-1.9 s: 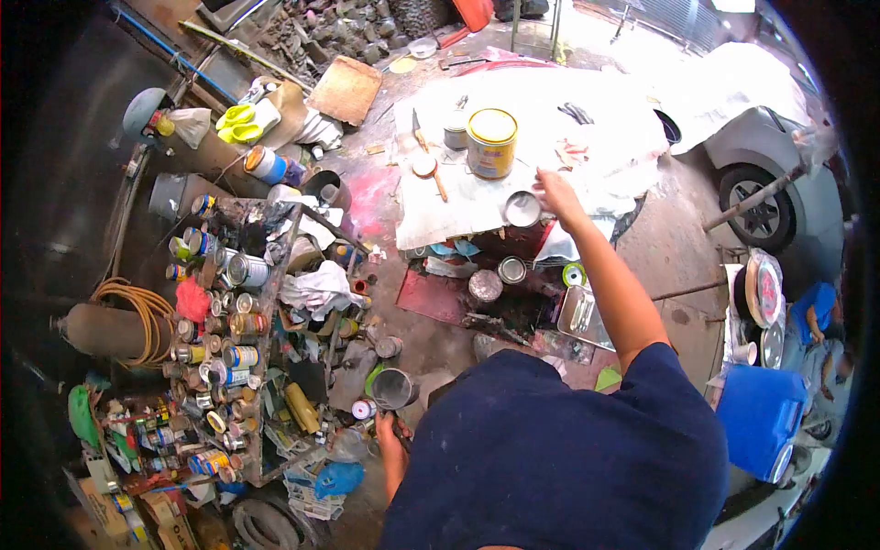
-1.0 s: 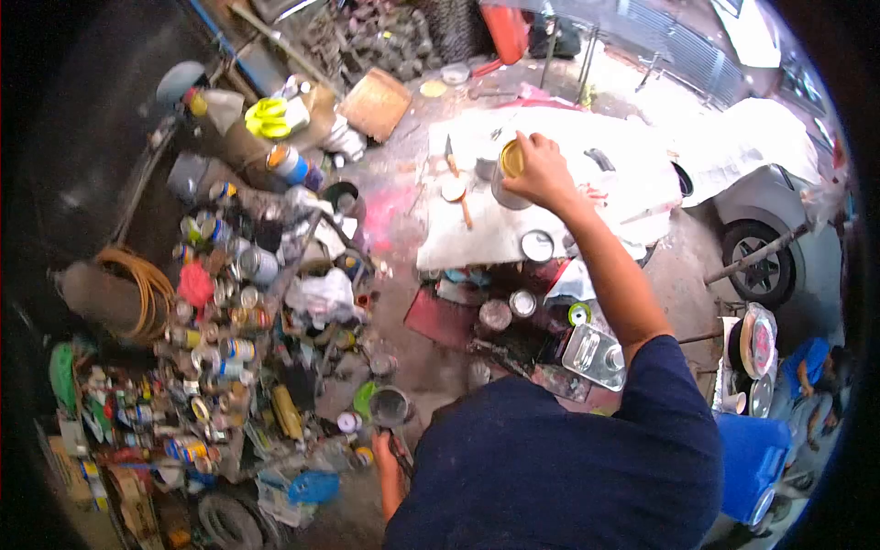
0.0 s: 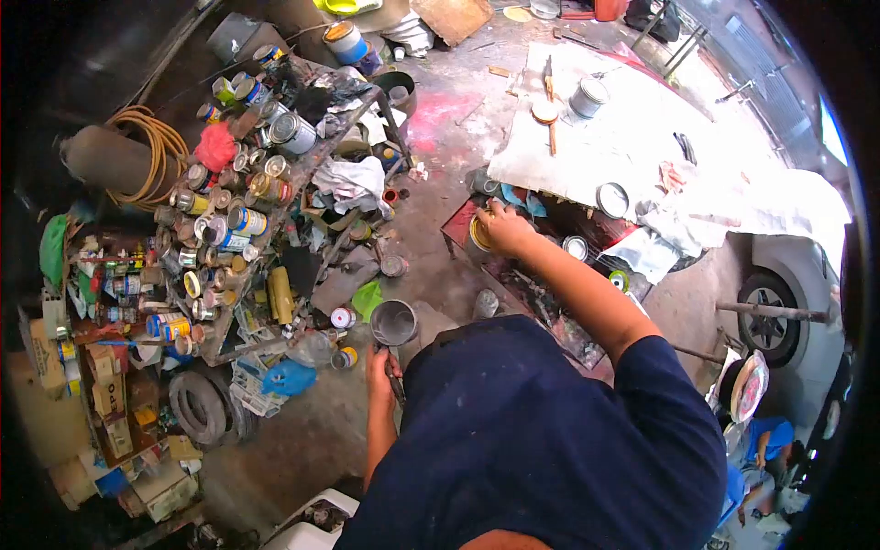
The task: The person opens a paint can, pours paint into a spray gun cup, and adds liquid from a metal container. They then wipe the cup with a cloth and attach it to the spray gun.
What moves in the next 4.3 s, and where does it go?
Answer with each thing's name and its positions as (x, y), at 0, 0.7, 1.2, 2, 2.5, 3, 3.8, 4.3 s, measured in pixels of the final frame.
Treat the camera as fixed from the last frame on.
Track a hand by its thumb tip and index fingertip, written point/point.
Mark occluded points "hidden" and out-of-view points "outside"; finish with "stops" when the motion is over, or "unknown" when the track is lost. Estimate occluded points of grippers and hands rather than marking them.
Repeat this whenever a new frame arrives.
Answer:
spray gun with metal cup: (393, 330) (373, 305) (363, 299) (352, 307) (356, 315) (355, 313) (399, 276) (458, 237)
large round paint can lid: (484, 230) (487, 219) (480, 217) (479, 219) (475, 225) (463, 222) (587, 146) (587, 146)
left hand: (384, 349)/(387, 343) (353, 325)/(353, 306) (340, 318)/(349, 309) (334, 329)/(341, 317) (336, 332)/(344, 328) (338, 331)/(344, 318) (377, 297)/(368, 271) (458, 266)/(447, 246)
right hand: (490, 247)/(480, 210) (471, 235)/(501, 207) (472, 229)/(493, 203) (472, 231)/(491, 202) (468, 234)/(484, 206) (440, 234)/(484, 206) (590, 187)/(590, 180) (619, 307)/(635, 292)

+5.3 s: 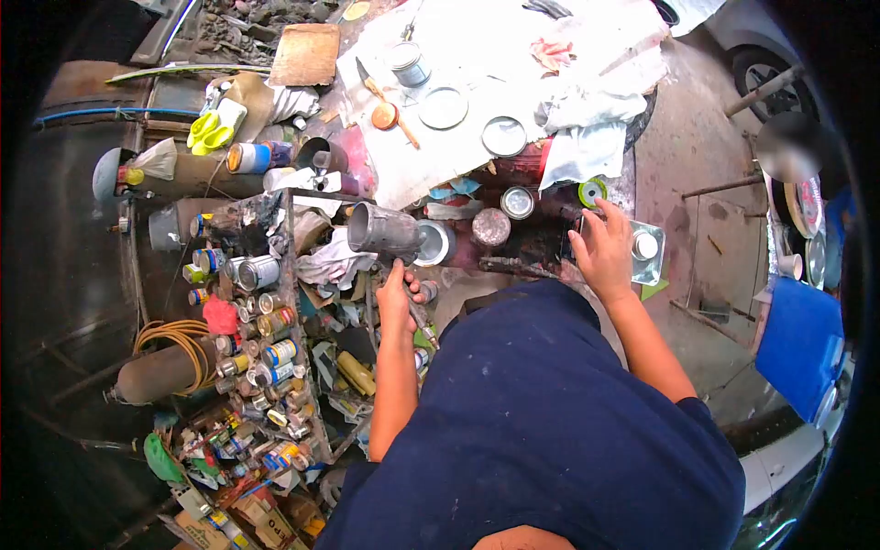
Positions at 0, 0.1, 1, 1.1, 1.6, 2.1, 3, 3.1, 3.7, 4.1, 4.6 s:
spray gun with metal cup: (386, 235) (388, 235) (397, 233) (400, 231) (400, 232) (404, 233) (405, 233) (405, 233) (401, 235) stops
rectangular metal tin: (628, 252) (628, 252) (621, 250) (620, 251) (608, 248) stops
right hand: (576, 235)/(588, 212) (575, 236)/(588, 212) (575, 223)/(587, 207) (574, 219)/(587, 207) (579, 216)/(586, 212) stops

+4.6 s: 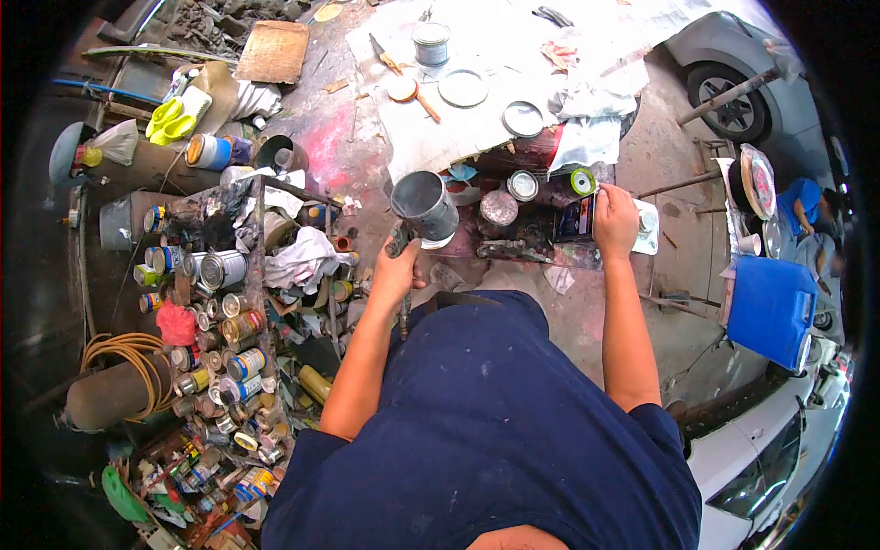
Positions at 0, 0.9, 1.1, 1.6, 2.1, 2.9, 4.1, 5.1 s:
spray gun with metal cup: (422, 210) (427, 214) (439, 223) (453, 240) (459, 245) (423, 205) (405, 200) (411, 201)
rectangular metal tin: (615, 224) (632, 226) (632, 224) (630, 224) (628, 227) (676, 215) stops
left hand: (417, 242)/(415, 244) (421, 248)/(414, 240) (424, 253)/(409, 230) (429, 258)/(413, 227) (432, 260)/(416, 228) (428, 236)/(432, 246) (415, 226)/(431, 236) (424, 232)/(437, 246)

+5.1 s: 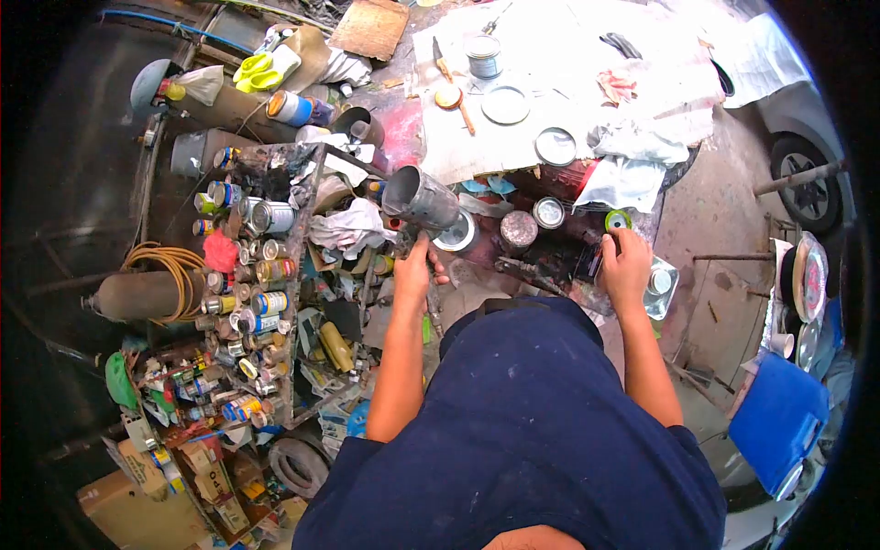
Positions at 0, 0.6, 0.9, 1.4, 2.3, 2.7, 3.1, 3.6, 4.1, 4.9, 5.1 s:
spray gun with metal cup: (419, 203) (425, 210) (426, 210) (429, 211) (425, 213) (428, 213) (432, 214) (429, 205) (439, 209) (450, 208) (459, 210)
small yellow and blue can: (549, 214) (549, 214) (550, 217) (563, 233) (561, 245) (573, 254) (563, 247) (551, 223) (558, 218) stops
left hand: (423, 234)/(433, 249) (429, 238)/(435, 246) (430, 239)/(437, 247) (433, 240)/(441, 252) (429, 242)/(437, 253) (429, 240)/(437, 250) (433, 242)/(442, 255) (432, 234)/(438, 246) (440, 242)/(432, 238) (446, 242)/(429, 229) (450, 247)/(431, 232)
right hand: (608, 238)/(613, 233) (560, 242)/(564, 226) (544, 220)/(543, 208) (566, 230)/(569, 216) (536, 207)/(536, 222) (545, 249)/(561, 247) (550, 254)/(560, 254) (555, 240)/(559, 210) (578, 264)/(594, 237) (523, 148)/(531, 120) (483, 73)/(481, 39)

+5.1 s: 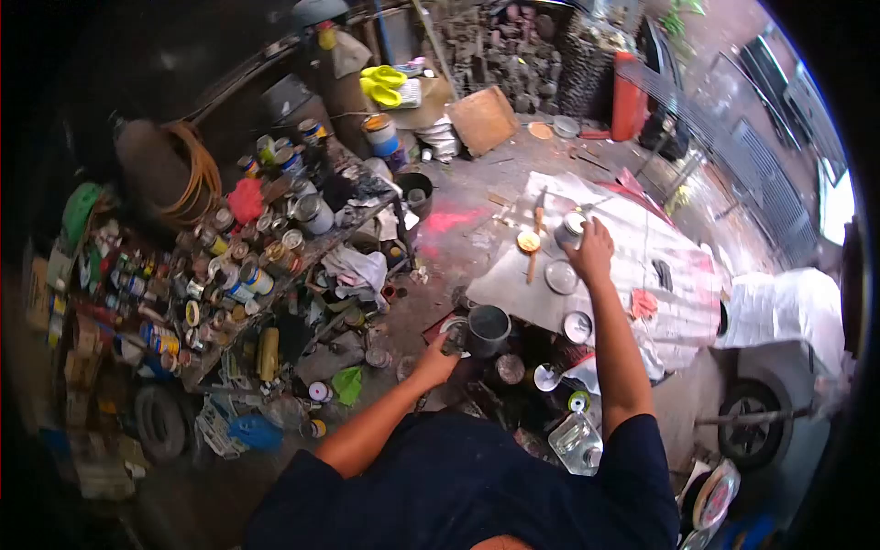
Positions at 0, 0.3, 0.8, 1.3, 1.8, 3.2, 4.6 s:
spray gun with metal cup: (484, 331) (494, 341) (459, 354) (372, 316) (329, 307) (319, 308) (337, 317)
small grey paint can: (571, 231) (571, 225) (541, 199) (296, 198) (303, 201) (274, 226) (259, 239)
left hand: (461, 354)/(450, 332) (462, 357)/(457, 326) (429, 355)/(435, 322) (351, 329)/(351, 300) (317, 329)/(309, 304) (308, 330)/(299, 305) (321, 333)/(314, 307)
right hand: (568, 246)/(585, 223) (566, 235)/(585, 204) (540, 203)/(557, 160) (300, 205)/(295, 167) (300, 199)/(326, 187) (281, 237)/(277, 207) (324, 223)/(336, 219)

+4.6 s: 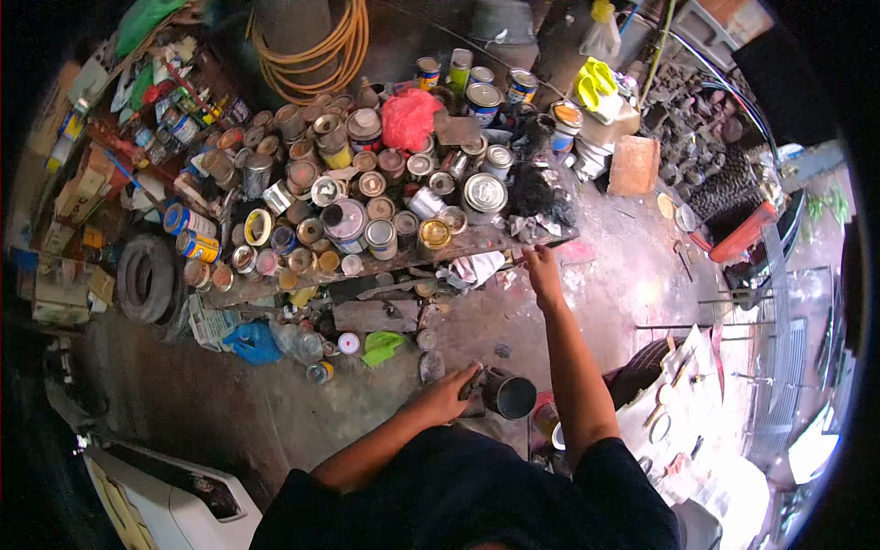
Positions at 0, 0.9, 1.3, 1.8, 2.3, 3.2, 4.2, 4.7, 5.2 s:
spray gun with metal cup: (506, 395) (473, 390) (416, 386) (430, 382) (433, 381) (459, 384) (601, 441) (611, 450) (616, 449)
small grey paint can: (425, 203) (425, 203) (415, 195) (418, 191) (426, 171) (485, 235) hidden hidden hidden
left hand: (474, 398)/(477, 359) (443, 400)/(437, 366) (399, 404)/(381, 379) (409, 398)/(392, 370) (412, 395)/(394, 366) (442, 397)/(438, 361) (582, 457)/(576, 459) (593, 463)/(583, 469) (599, 462)/(588, 469)
right hand: (524, 247)/(530, 242) (444, 226)/(454, 197) (420, 215)/(412, 182) (420, 215)/(414, 182) (426, 186)/(451, 142) (508, 298)/(548, 284) (604, 539)/(616, 537) stops

